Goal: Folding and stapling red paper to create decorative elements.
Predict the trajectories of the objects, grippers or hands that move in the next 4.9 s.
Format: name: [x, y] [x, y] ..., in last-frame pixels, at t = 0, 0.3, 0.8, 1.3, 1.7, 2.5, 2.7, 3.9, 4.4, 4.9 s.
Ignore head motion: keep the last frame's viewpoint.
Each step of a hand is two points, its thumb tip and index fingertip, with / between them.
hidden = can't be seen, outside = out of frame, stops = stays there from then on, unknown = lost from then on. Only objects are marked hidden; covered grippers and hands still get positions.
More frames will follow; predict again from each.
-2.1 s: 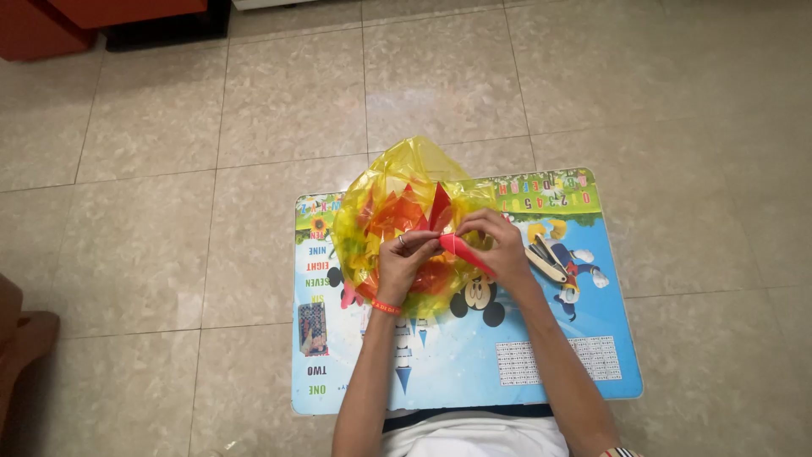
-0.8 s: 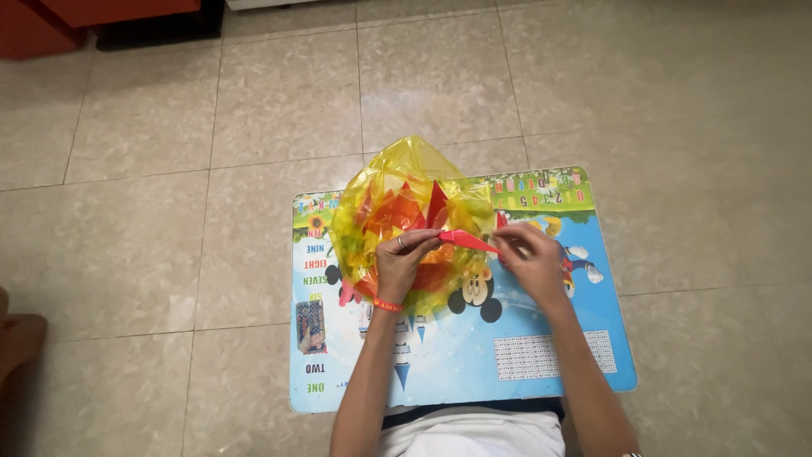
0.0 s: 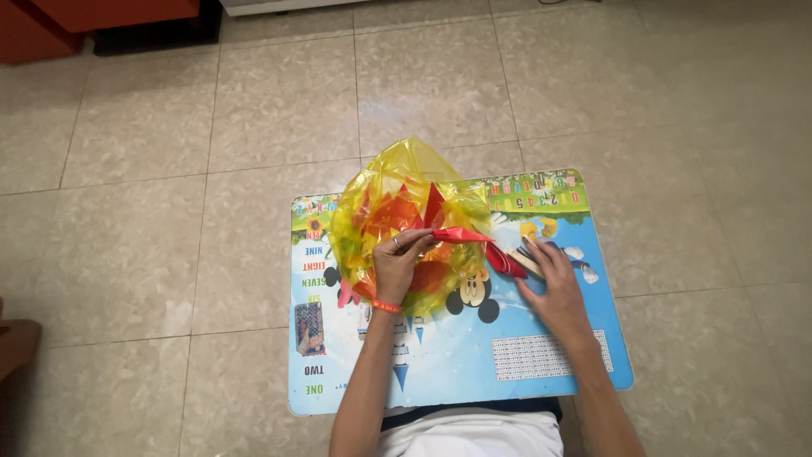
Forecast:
red folded paper cone: [459, 235] [459, 235] [460, 237] [475, 250] [482, 260] [464, 251] [469, 248] [473, 254] [469, 257] [464, 265]
cream and black stapler: [529, 259] [530, 271] [525, 275] [532, 262] [518, 264] [501, 262] [524, 245] [507, 236] [501, 239] [505, 265]
stack of red folded paper cones: [504, 261] [499, 267] [481, 286] stops
left hand: [427, 238]/[429, 229] [426, 238]/[428, 229] [427, 239]/[429, 230] [442, 254]/[448, 243] [451, 261]/[456, 251] [441, 246]/[445, 234] [447, 243]/[449, 232] [466, 259]/[463, 235] [464, 265]/[465, 240] [449, 257]/[446, 241]
right hand: [517, 283]/[529, 244] [517, 285]/[529, 251] [516, 285]/[522, 257] [534, 249]/[525, 255] [516, 259]/[508, 258] [500, 255]/[486, 254] [501, 245]/[501, 257] [484, 246]/[485, 234] [478, 256]/[480, 232] [481, 266]/[485, 255]

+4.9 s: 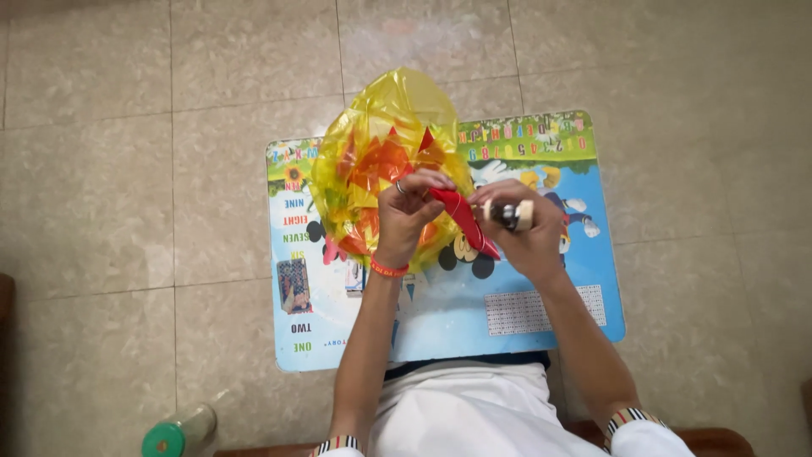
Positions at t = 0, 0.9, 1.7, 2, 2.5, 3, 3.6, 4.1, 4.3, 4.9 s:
red folded paper cone: [461, 213] [472, 227] [481, 236] [472, 236] [471, 226] [474, 229] [480, 230] [477, 219] [465, 210] [461, 213]
cream and black stapler: [509, 215] [497, 219] [500, 218] [494, 238] [493, 229] [491, 223] [499, 218] [519, 200] [536, 192] [494, 209]
left hand: [444, 204]/[441, 186] [453, 211]/[454, 199] [453, 217]/[460, 217] [449, 210]/[459, 207] [454, 211]/[458, 196] [456, 213]/[460, 197] [458, 217]/[463, 197] [456, 212]/[459, 189] [439, 203]/[441, 182] [439, 206]/[444, 187]
right hand: [481, 216]/[487, 203] [477, 213]/[479, 206] [480, 225]/[480, 211] [476, 230]/[479, 213] [476, 221]/[485, 208] [481, 213]/[485, 207] [482, 218]/[487, 206] [490, 205]/[500, 195] [536, 194]/[515, 185] [478, 217]/[477, 202]

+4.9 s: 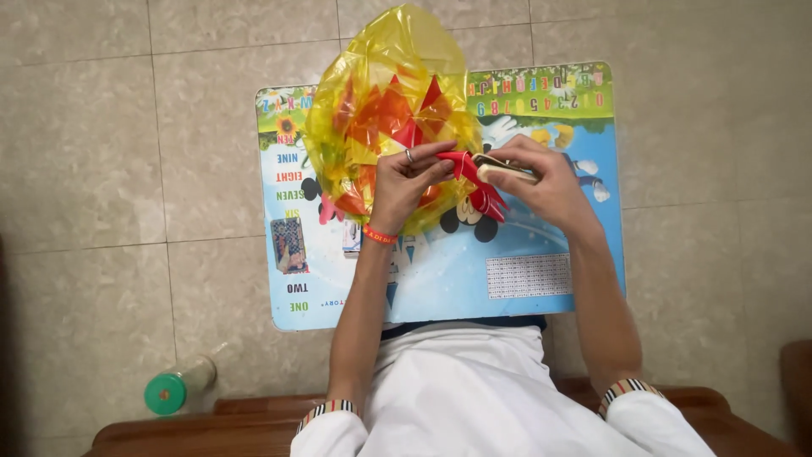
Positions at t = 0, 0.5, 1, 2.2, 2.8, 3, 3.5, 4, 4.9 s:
red folded paper cone: [469, 171] [466, 165] [474, 187] [487, 203] [481, 196] [480, 196] [476, 196] [477, 201] [463, 151]
cream and black stapler: [506, 169] [504, 177] [494, 176] [493, 184] [495, 184] [495, 189] [493, 183] [487, 186] [477, 174]
left hand: [446, 163]/[452, 142] [448, 165]/[451, 143] [456, 180]/[456, 162] [473, 190]/[478, 175] [469, 191]/[474, 167] [470, 192]/[475, 168] [467, 191]/[469, 175] [470, 197]/[472, 177] [451, 165]/[448, 138]
right hand: [489, 177]/[487, 160] [483, 194]/[488, 162] [491, 170]/[480, 172] [491, 176]/[475, 178] [488, 179]/[473, 174] [486, 191]/[474, 181] [493, 176]/[474, 175] [484, 182]/[469, 180] [468, 176]/[467, 154]

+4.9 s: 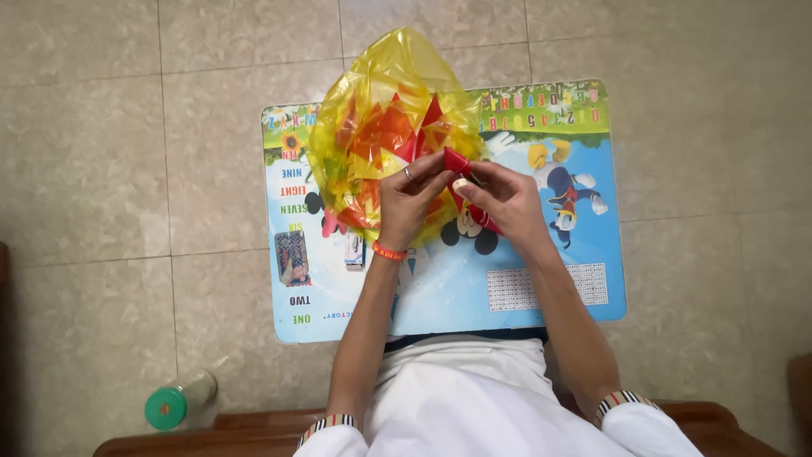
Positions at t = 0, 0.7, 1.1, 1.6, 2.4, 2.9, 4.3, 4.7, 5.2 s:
red folded paper cone: [458, 164] [463, 174] [463, 177] [459, 168] [453, 215] [454, 226] [454, 180] [451, 173] [436, 162]
cream and black stapler: [472, 185] [476, 185] [477, 184] [476, 186] [470, 212] [464, 213] [472, 195] [470, 191] [453, 181]
left hand: [447, 177]/[444, 152] [452, 183]/[453, 160] [455, 191]/[458, 156] [455, 187]/[461, 157] [451, 209]/[449, 198] [448, 214]/[443, 208] [456, 200]/[471, 170] [453, 190]/[471, 167] [433, 179]/[444, 161]
right hand: [463, 187]/[462, 167] [464, 188]/[460, 168] [464, 187]/[459, 169] [460, 190]/[464, 162] [465, 215]/[456, 197] [460, 217]/[451, 204] [458, 199]/[458, 176] [451, 196]/[455, 167] [441, 184]/[443, 162]

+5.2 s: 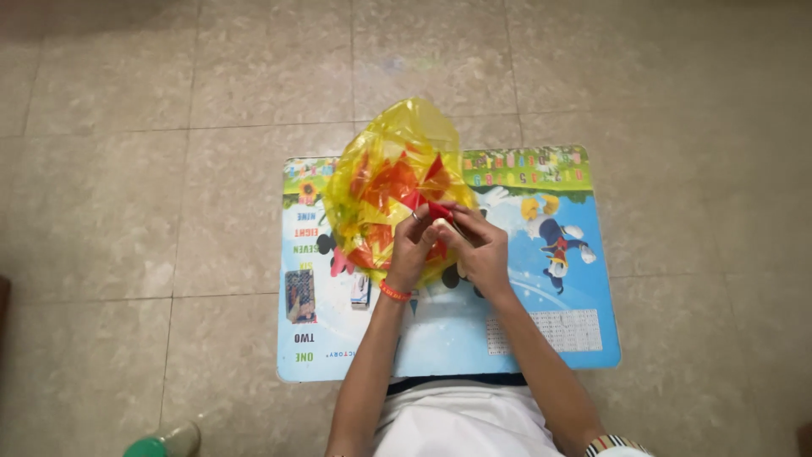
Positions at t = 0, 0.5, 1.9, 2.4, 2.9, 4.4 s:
red folded paper cone: [438, 211] [423, 227] [421, 196] [437, 200] [466, 221] [464, 200]
cream and black stapler: [453, 227] [494, 226] [545, 228] stops
stack of red folded paper cones: [479, 261] [479, 261] [492, 234] [493, 218] [470, 234] [501, 212]
left hand: [435, 225]/[444, 211] [398, 200]/[421, 198] [391, 201]/[392, 193] [409, 208]/[408, 196] [440, 222]/[440, 213] [436, 222]/[454, 223]
right hand: [442, 229]/[444, 211] [479, 228]/[483, 213] [487, 238]/[489, 216] [492, 219]/[498, 205] [455, 235]/[461, 212] [491, 219]/[490, 206]

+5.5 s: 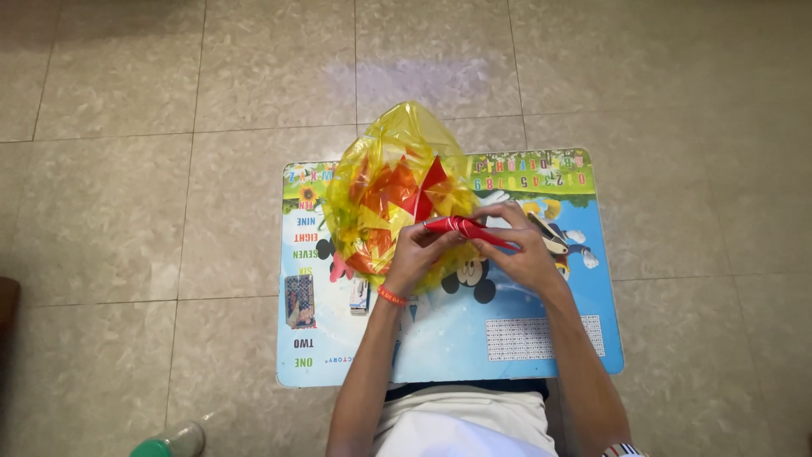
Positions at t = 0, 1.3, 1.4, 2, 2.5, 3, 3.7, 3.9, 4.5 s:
red folded paper cone: [467, 228] [449, 240] [448, 239] [446, 228] [455, 231] [459, 229] [473, 227] [470, 228] [463, 232]
stack of red folded paper cones: [480, 235] [459, 246] [459, 246] [458, 235] [465, 236] [468, 234] [478, 231] [475, 232] [468, 236]
left hand: [455, 236]/[458, 226] [460, 242]/[463, 230] [458, 239]/[461, 228] [449, 228]/[450, 213] [456, 238]/[452, 210] [455, 233]/[457, 213] [459, 232]/[465, 215] [456, 235]/[463, 217] [449, 232]/[457, 216]
right hand: [477, 247]/[472, 230] [472, 259]/[450, 242] [470, 258]/[449, 240] [486, 243]/[476, 231] [494, 242]/[483, 240] [495, 241]/[488, 221] [511, 231]/[501, 218] [510, 231]/[502, 219] [490, 240]/[487, 226]

